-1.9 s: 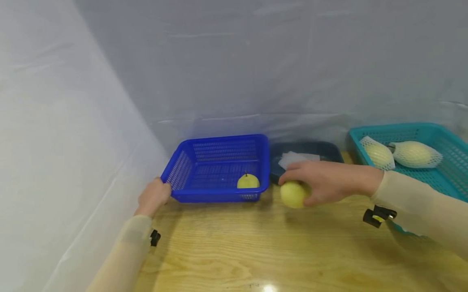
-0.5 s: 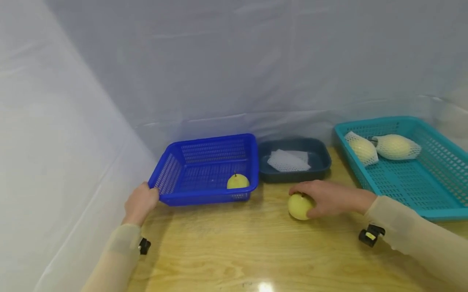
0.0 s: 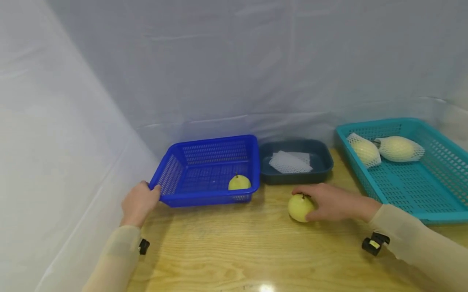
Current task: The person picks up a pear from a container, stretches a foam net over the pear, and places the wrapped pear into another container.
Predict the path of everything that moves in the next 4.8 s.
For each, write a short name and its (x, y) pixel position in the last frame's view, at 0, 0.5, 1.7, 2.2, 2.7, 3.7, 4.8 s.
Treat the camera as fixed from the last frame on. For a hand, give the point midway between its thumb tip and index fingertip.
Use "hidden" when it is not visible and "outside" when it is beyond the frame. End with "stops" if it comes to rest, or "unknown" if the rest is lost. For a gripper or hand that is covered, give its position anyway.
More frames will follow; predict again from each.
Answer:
left hand: (151, 186) (158, 177) (276, 205) (283, 206) stops
right hand: (290, 203) (289, 203) (287, 204) (285, 203) (286, 201) (290, 172) (289, 162)

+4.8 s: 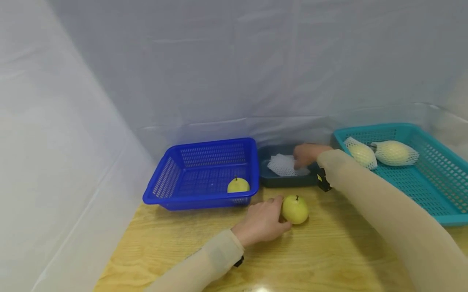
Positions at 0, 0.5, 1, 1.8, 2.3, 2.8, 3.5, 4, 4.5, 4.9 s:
white foam net sleeve: (287, 165) (286, 164) (287, 159) (287, 155) (291, 167) (289, 179) (298, 192) (301, 192) (308, 194) (295, 197)
left hand: (280, 210) (278, 209) (278, 211) (270, 204) (272, 193) (280, 188) (288, 195) (288, 196) (287, 193) (286, 191)
right hand: (287, 165) (290, 168) (290, 160) (294, 159) (291, 170) (288, 180) (285, 184) (286, 181) (288, 183) (290, 182)

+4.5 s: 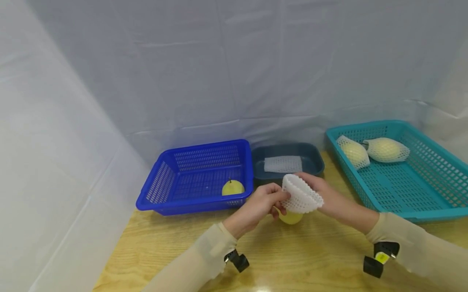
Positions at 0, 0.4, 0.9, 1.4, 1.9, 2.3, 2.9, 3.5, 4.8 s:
white foam net sleeve: (301, 195) (288, 198) (291, 191) (293, 183) (290, 188) (288, 192) (288, 199) (289, 203) (291, 209)
left hand: (280, 194) (279, 192) (271, 186) (270, 187) (267, 191) (266, 196) (265, 200) (268, 201) (264, 204)
right hand: (281, 184) (283, 183) (290, 179) (296, 179) (295, 183) (293, 187) (292, 194) (293, 199) (293, 201)

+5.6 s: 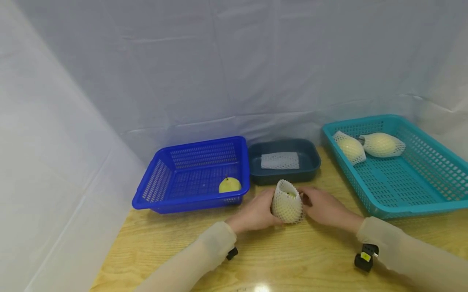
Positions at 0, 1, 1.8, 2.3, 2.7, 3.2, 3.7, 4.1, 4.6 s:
yellow pear: (288, 207) (289, 203) (289, 199) (289, 196) (287, 192) stops
white foam net sleeve: (287, 204) (288, 199) (288, 196) (288, 194) stops
left hand: (276, 205) (279, 206) (279, 203) (282, 196) (281, 189) (278, 184) (275, 182) (275, 183) (277, 186)
right hand: (290, 197) (284, 201) (284, 199) (284, 198) (285, 195) (286, 195) (285, 187) (285, 182) (286, 182)

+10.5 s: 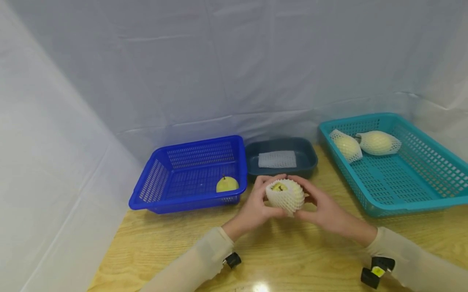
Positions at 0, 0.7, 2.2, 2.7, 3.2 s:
yellow pear: (287, 195) (288, 193) (290, 197) (295, 196) (320, 169)
white foam net sleeve: (286, 195) (286, 192) (287, 197) (292, 196) (316, 168)
right hand: (282, 191) (283, 190) (279, 194) (284, 195) (307, 168)

